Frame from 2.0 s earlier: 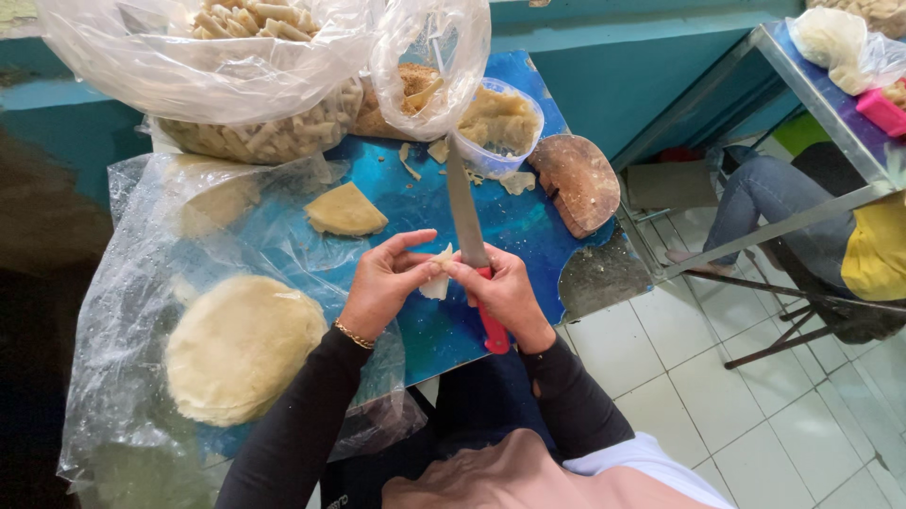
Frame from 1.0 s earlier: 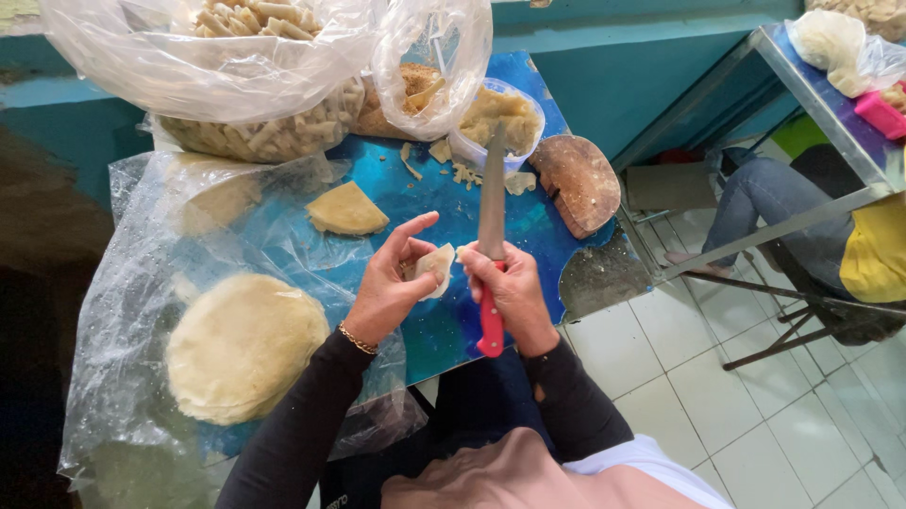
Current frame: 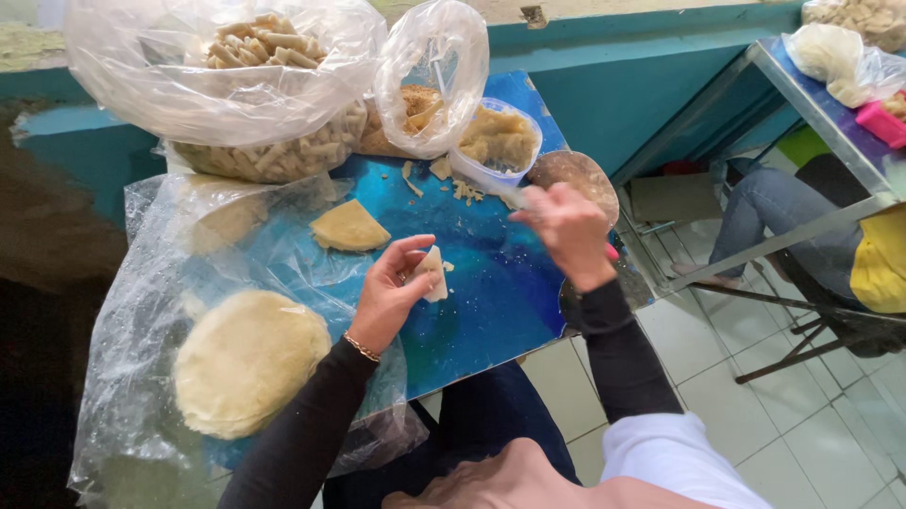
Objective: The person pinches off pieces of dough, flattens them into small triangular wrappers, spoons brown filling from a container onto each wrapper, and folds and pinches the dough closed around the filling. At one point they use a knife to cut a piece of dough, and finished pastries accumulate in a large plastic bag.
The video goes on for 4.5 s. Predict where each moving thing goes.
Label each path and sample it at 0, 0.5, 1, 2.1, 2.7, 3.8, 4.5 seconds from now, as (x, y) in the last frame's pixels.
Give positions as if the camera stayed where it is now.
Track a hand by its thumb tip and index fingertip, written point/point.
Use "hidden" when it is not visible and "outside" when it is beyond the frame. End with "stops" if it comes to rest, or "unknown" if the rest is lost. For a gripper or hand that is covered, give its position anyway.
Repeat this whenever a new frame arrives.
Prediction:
knife with pink-red handle: (527, 206) (588, 190) stops
triangular dough wrapper: (432, 274) (464, 285) (431, 272) (446, 285) (451, 279) (456, 280) (441, 279)
left hand: (434, 277)/(430, 240) (460, 283)/(465, 249) (426, 270)/(432, 249) (420, 277)/(426, 247) (431, 301)/(445, 279) (425, 296)/(432, 294) (407, 276)/(413, 271)
right hand: (518, 216)/(530, 199) (535, 206)/(545, 183) (452, 229)/(455, 227) (459, 274)/(458, 267) (477, 283)/(464, 271) (501, 243)/(498, 226) (431, 105)/(435, 93)

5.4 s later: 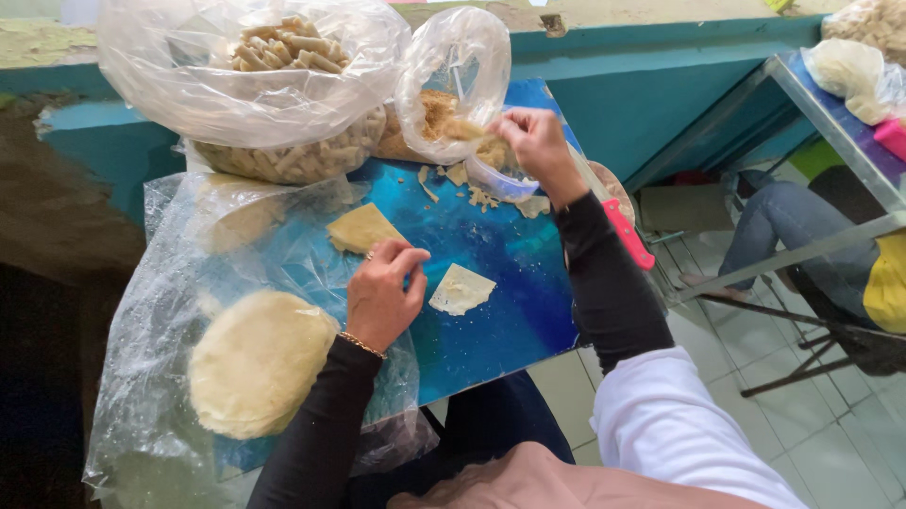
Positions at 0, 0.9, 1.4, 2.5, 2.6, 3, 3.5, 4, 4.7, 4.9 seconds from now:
small spoon: (477, 130) (482, 274) (502, 195) (452, 112) stops
left hand: (419, 267)/(425, 257) (459, 316)/(477, 289) (439, 294)/(433, 283) (446, 302)/(442, 297) (446, 301)/(442, 295) (456, 306)/(453, 293) (462, 303)/(457, 298) (452, 289)/(449, 286) stops
right hand: (496, 121)/(488, 129) (500, 268)/(497, 261) (523, 185)/(515, 186) (493, 287)/(500, 279) (493, 288)/(497, 283) (482, 297)/(486, 280) (475, 307)/(473, 291) (465, 286)/(469, 274) stops

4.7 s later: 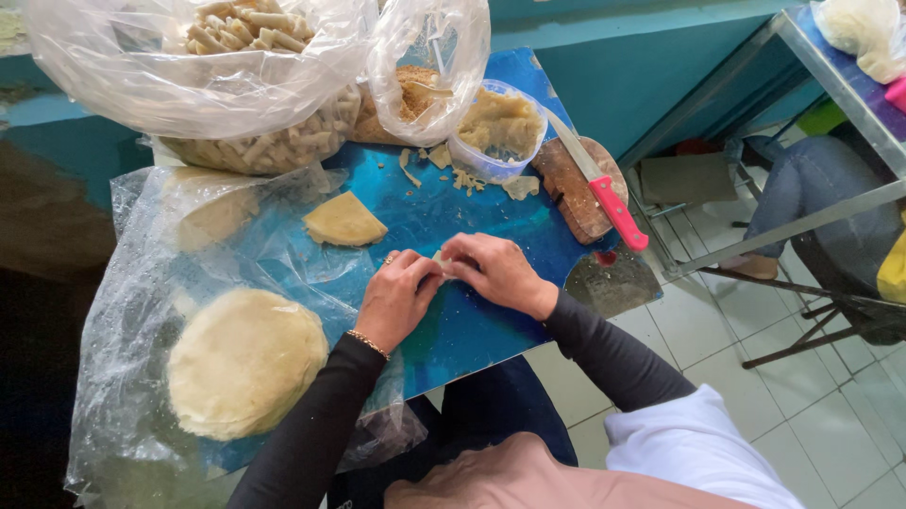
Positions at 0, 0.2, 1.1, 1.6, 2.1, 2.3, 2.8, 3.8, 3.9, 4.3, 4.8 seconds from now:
triangular dough wrapper: (443, 267) (441, 262) (442, 266) (444, 263) (444, 269) (446, 266) (446, 266) (436, 261) (431, 262) (418, 256) (385, 177)
left hand: (439, 279)/(435, 274) (438, 274)/(434, 270) (433, 276)/(434, 272) (433, 276)/(434, 270) (435, 282)/(436, 277) (436, 280)/(437, 276) (435, 281)/(433, 274) (430, 270)/(426, 266) (428, 274)/(425, 261) (410, 253)/(412, 236) (300, 220)/(303, 205)
right hand: (448, 272)/(450, 263) (448, 276)/(451, 267) (502, 207)/(477, 195) (472, 250)/(429, 243) (498, 194)/(506, 163) (464, 278)/(465, 260) (468, 262)/(442, 253) (442, 280)/(440, 263) (443, 271)/(441, 262) (435, 277)/(424, 245) (395, 183)/(388, 164)

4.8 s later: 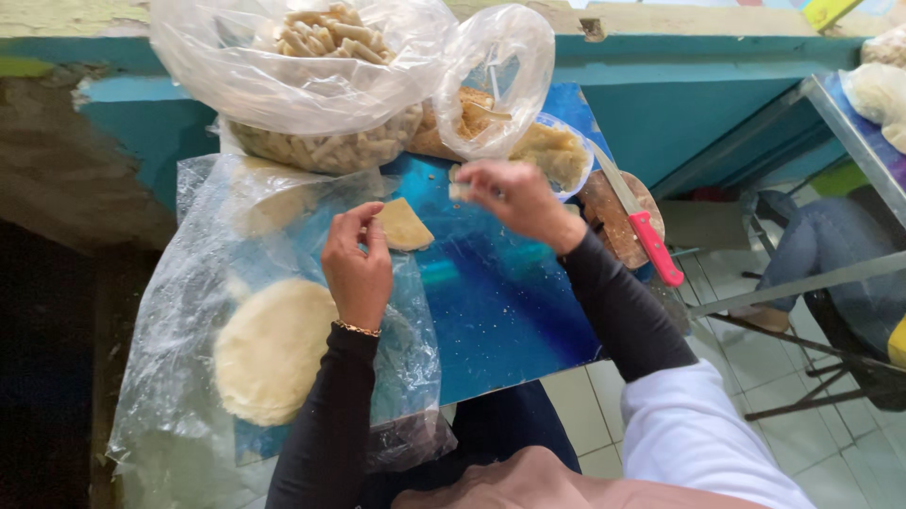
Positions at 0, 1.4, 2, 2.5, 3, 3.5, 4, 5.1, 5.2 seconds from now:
triangular dough wrapper: hidden (387, 220) (393, 222) (412, 203) (443, 238) (499, 299) stops
left hand: (373, 220)/(378, 206) (358, 232)/(357, 214) (374, 218)/(375, 219) (382, 220)/(379, 216) (433, 239)/(432, 233) (460, 274)/(462, 267) (471, 314)/(472, 304) (472, 319)/(485, 305) (472, 317)/(485, 305)
right hand: (465, 195)/(461, 176) (401, 230)/(401, 221) (397, 230)/(397, 219) (425, 193)/(417, 188) (456, 225)/(440, 212) (512, 316)/(487, 286) (526, 315)/(513, 292) (523, 293)/(492, 275) (523, 299)/(491, 276)

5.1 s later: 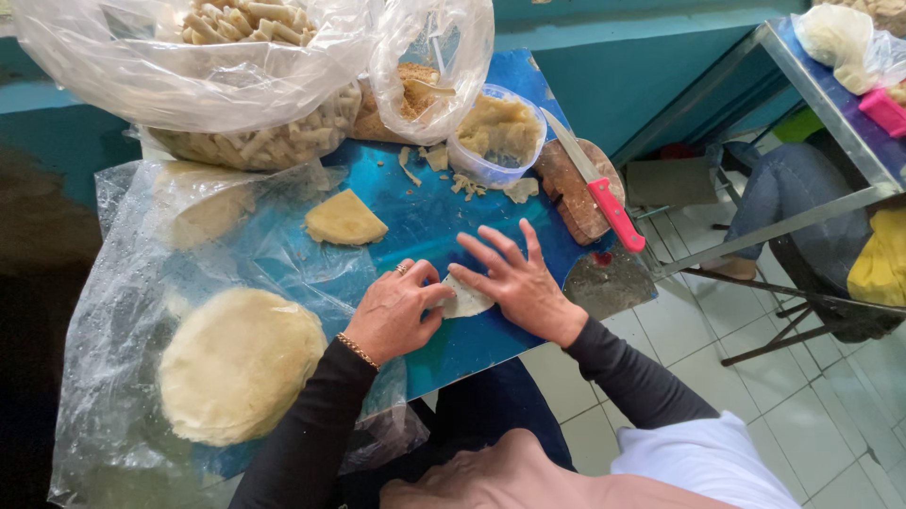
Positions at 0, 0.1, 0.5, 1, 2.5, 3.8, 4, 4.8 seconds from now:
small spoon: (432, 88) (432, 88) (432, 88) (432, 88) (477, 176) (484, 287) (493, 278) (429, 93)
left hand: (435, 313)/(448, 297) (435, 311)/(448, 297) (435, 313)/(448, 301) (432, 314)/(444, 304) (413, 266)/(414, 256) (462, 329)/(473, 308) (447, 314)/(450, 294) (428, 310)/(418, 300)
right hand: (486, 281)/(451, 266) (487, 287)/(450, 267) (511, 252)/(466, 255) (514, 262)/(483, 261) (497, 167)/(490, 171) (507, 279)/(500, 272) (516, 267)/(514, 261) (439, 74)/(441, 79)

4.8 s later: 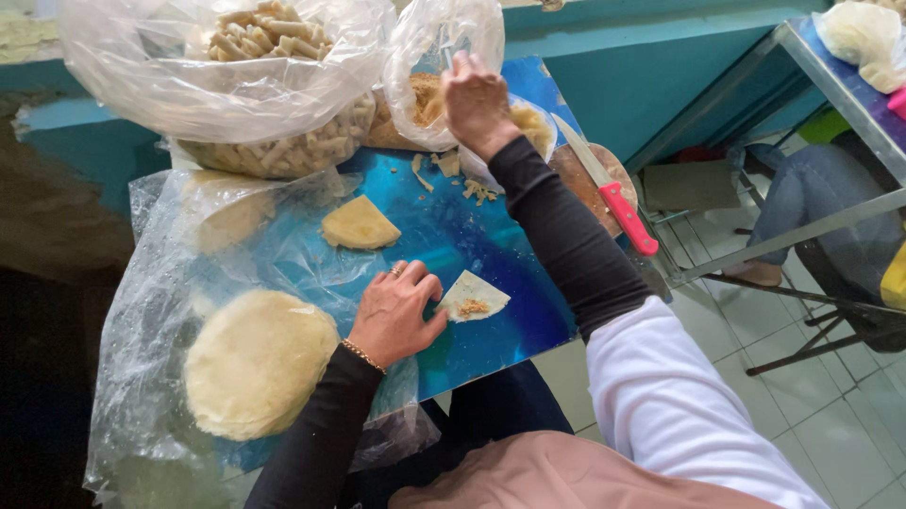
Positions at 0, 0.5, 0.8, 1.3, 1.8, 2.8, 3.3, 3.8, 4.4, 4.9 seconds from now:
triangular dough wrapper: (471, 298) (471, 302) (472, 302) (467, 300) (468, 299) (482, 294) (474, 291) (474, 290) (471, 285) (472, 280)
left hand: (440, 311)/(430, 301) (442, 310)/(434, 306) (446, 312)/(433, 309) (447, 306)/(433, 305) (445, 309)/(432, 305) (477, 326)/(476, 311) (469, 315)/(469, 308) (464, 294)/(455, 287) stops
right hand: (451, 82)/(453, 88) (497, 303)/(511, 294) (495, 304)/(503, 297) (493, 313)/(493, 296) (498, 321)/(483, 307) (498, 325)/(493, 308) (487, 319)/(483, 306) (483, 299)/(480, 292) (473, 300)/(478, 285) (477, 293)/(480, 287)

